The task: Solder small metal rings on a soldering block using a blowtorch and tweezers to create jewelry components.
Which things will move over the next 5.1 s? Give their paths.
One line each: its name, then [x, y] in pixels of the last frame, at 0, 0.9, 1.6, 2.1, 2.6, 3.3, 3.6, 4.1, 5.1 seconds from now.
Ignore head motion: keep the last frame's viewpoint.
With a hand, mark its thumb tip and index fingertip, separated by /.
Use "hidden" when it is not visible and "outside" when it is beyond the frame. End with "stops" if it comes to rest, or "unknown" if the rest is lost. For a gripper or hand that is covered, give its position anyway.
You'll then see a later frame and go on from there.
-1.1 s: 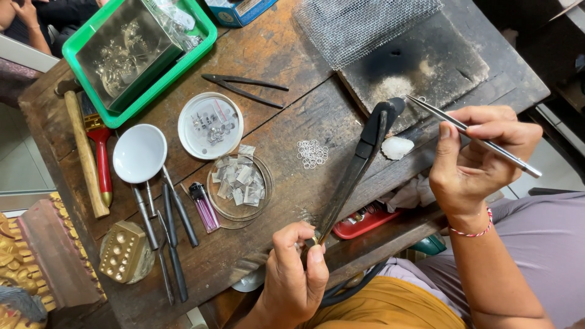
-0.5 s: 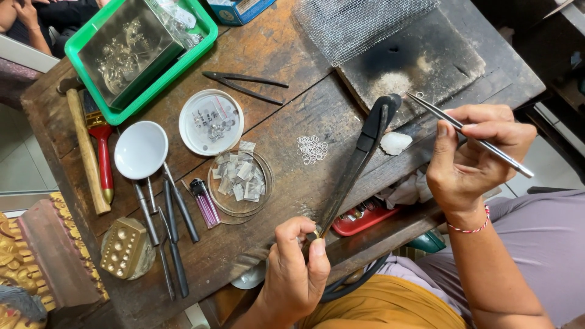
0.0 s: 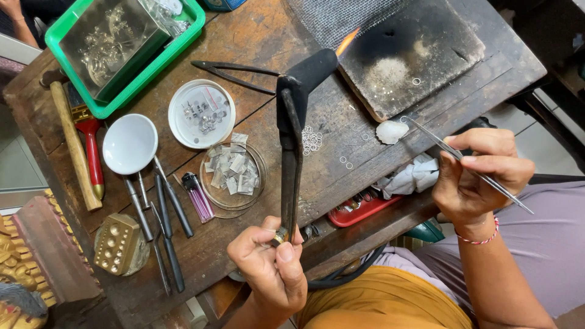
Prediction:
black blowtorch: [292, 146] [323, 156] [338, 162] [325, 159] [337, 162] [336, 159] [337, 159] [337, 159] [311, 147]
steel tweezers: [469, 164] [474, 145] [444, 121] [452, 111] [436, 125] [438, 129] [438, 130] [439, 130] [436, 139]
small silver ring: [404, 120] [395, 101] [377, 81] [377, 83] [376, 80] hidden hidden hidden [375, 93]
left hand: [288, 250]/[271, 237] [298, 248]/[287, 229] [306, 245]/[299, 225] [297, 247]/[288, 227] [306, 245]/[300, 225] [305, 246]/[296, 225] [305, 245]/[296, 224] [306, 245]/[298, 226] [291, 249]/[278, 230]
right hand: [445, 152]/[472, 161] [445, 130]/[479, 139] [422, 104]/[444, 114] [428, 99]/[455, 104] [415, 108]/[432, 118] [412, 110]/[430, 119] [411, 111]/[429, 120] [412, 112]/[428, 120] [410, 123]/[429, 133]

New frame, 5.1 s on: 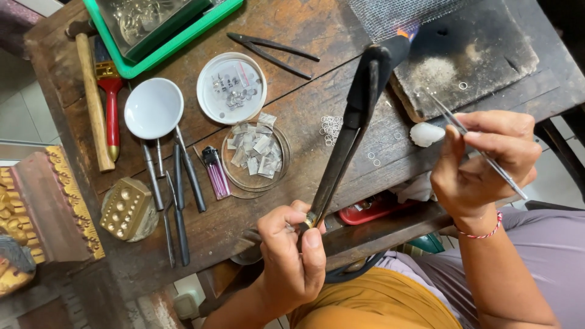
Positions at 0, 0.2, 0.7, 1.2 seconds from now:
black blowtorch: [347, 137] [352, 135] [358, 132] [364, 129]
steel tweezers: [478, 146] [493, 134] [446, 165] [445, 177]
right hand: [453, 127]/[472, 139] [470, 112]/[495, 128] [414, 155]/[443, 160] [411, 168]/[437, 172]

